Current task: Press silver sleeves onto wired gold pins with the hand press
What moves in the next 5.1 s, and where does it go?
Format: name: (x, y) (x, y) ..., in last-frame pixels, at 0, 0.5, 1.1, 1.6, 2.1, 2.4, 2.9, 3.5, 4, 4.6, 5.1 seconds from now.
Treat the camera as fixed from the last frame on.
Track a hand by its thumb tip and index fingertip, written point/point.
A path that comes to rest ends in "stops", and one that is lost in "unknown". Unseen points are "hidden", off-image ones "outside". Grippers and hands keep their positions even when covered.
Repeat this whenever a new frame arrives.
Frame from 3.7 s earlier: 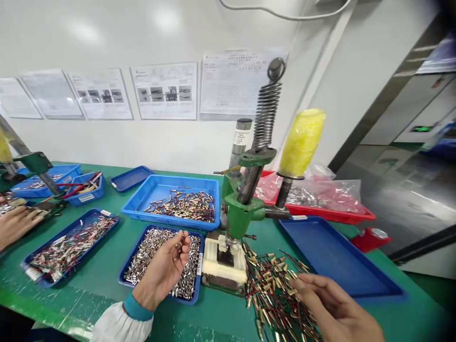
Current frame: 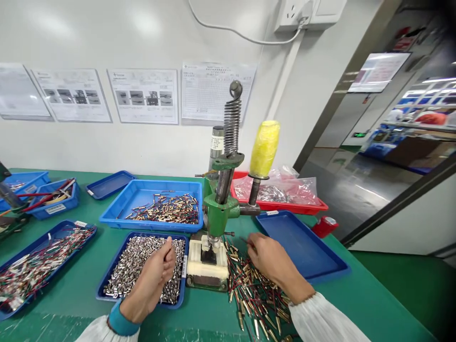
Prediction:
wired gold pin: hidden (222, 264) (212, 264) (210, 264) (215, 269) (212, 280) (209, 279) (210, 279) (209, 269) (211, 241) (211, 241)
left hand: (178, 237)/(170, 260) (205, 255)/(210, 261) (205, 261)/(204, 254) (209, 263)/(210, 258) (203, 258)/(206, 255) (207, 273)/(209, 273) (205, 277)/(208, 275) (210, 278)/(217, 273) (210, 267)/(214, 265) (218, 233)/(221, 241) (215, 240)/(220, 235)
right hand: (251, 246)/(250, 251) (229, 266)/(228, 264) (218, 273)/(218, 270) (211, 274)/(209, 264) (219, 271)/(214, 280) (217, 287)/(213, 282) (214, 282)/(204, 282) (214, 279)/(204, 296) (221, 272)/(212, 270) (236, 265)/(228, 261) (274, 226)/(270, 221)

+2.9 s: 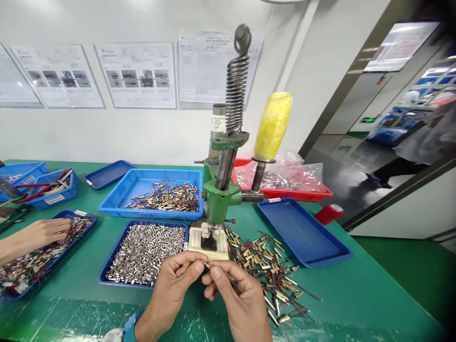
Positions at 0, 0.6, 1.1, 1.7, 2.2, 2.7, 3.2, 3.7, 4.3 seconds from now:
press lever with yellow handle: (273, 126) (273, 126) (273, 126) (273, 126) (273, 126) (302, 137) (272, 127) stops
wired gold pin: (207, 265) (209, 265) (208, 255) (210, 228) (210, 228) (213, 230) (201, 225) (196, 228) hidden
left hand: (204, 263)/(207, 262) (209, 265)/(216, 259) (209, 254)/(213, 251) (217, 220)/(220, 228) (214, 228)/(219, 222) (213, 230)/(219, 226) (195, 220)/(201, 216) (195, 227)/(201, 225) (168, 223)/(171, 214)
right hand: (212, 268)/(203, 268) (212, 265)/(203, 281) (220, 258)/(211, 257) (235, 251)/(227, 247) (277, 211)/(272, 206) (274, 110)/(267, 100) (292, 165)/(298, 148) (276, 209)/(277, 198) (268, 246)/(255, 240)

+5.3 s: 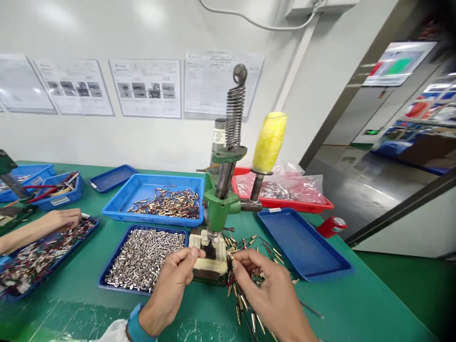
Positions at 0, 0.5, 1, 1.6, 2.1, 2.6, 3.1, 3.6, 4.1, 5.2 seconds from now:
press lever with yellow handle: (269, 143) (269, 143) (269, 143) (269, 143) (268, 141) (291, 148) (269, 142) stops
wired gold pin: (230, 256) (208, 265) (205, 261) (209, 236) (212, 235) (210, 234) hidden hidden hidden hidden
wired gold pin: hidden hidden hidden hidden hidden hidden hidden (245, 248) (235, 251) (214, 261)
left hand: (196, 247)/(204, 257) (199, 251)/(204, 252) (204, 258)/(209, 255) (215, 231)/(220, 240) (213, 236)/(218, 236) (212, 233)/(215, 232) (175, 215)/(175, 217) (191, 241)/(191, 252) (205, 253)/(206, 258) (212, 256)/(212, 250)
right hand: (236, 260)/(232, 265) (212, 268)/(208, 277) (208, 265)/(202, 274) (239, 249)/(236, 244) (254, 131)/(270, 104) (281, 165)/(312, 122) (253, 241)/(247, 245) (251, 240)/(252, 247) (239, 250)/(235, 243) (214, 269)/(213, 268)

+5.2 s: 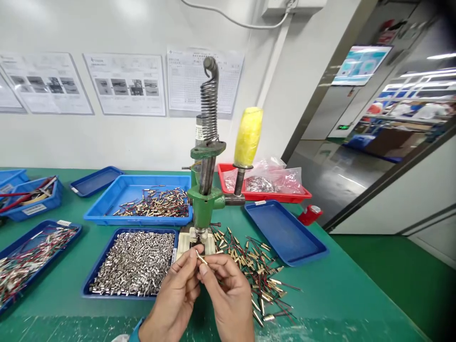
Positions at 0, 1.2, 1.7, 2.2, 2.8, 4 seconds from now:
press lever with yellow handle: (248, 137) (248, 137) (245, 136) (264, 140) (247, 138) (247, 138)
wired gold pin: (201, 257) (195, 231) (197, 232) (197, 230) (178, 232) hidden
left hand: (198, 252)/(199, 246) (201, 224)/(206, 231) (199, 233)/(203, 230) (198, 230)/(201, 229) (175, 232)/(182, 229) (176, 238)/(179, 249)
right hand: (201, 265)/(200, 264) (229, 246)/(226, 241) (232, 127)/(246, 103) (254, 149)/(285, 116) (245, 230)/(247, 221) (208, 244)/(205, 241)

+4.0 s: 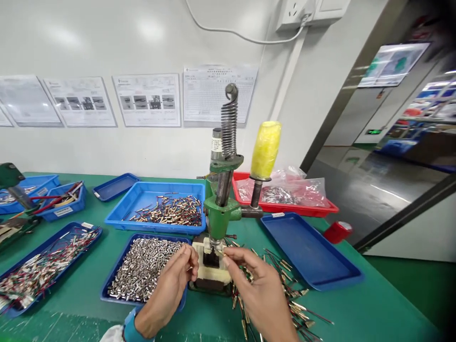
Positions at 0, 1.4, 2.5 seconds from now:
press lever with yellow handle: (266, 150) (266, 150) (275, 150)
wired gold pin: (221, 252) (212, 244) (214, 242)
left hand: (192, 248)/(195, 260) (220, 238)/(213, 248) (213, 240)/(214, 240)
right hand: (225, 258)/(221, 254) (235, 264)/(231, 258) (269, 165)/(302, 130)

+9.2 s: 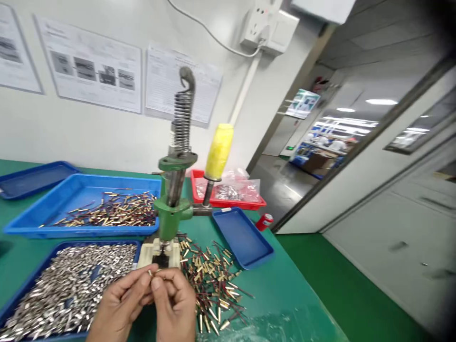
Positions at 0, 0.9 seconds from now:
wired gold pin: (152, 274) (164, 251)
left hand: (153, 277)/(156, 270) (166, 249)/(170, 250)
right hand: (158, 278)/(151, 282) (179, 277)/(177, 270)

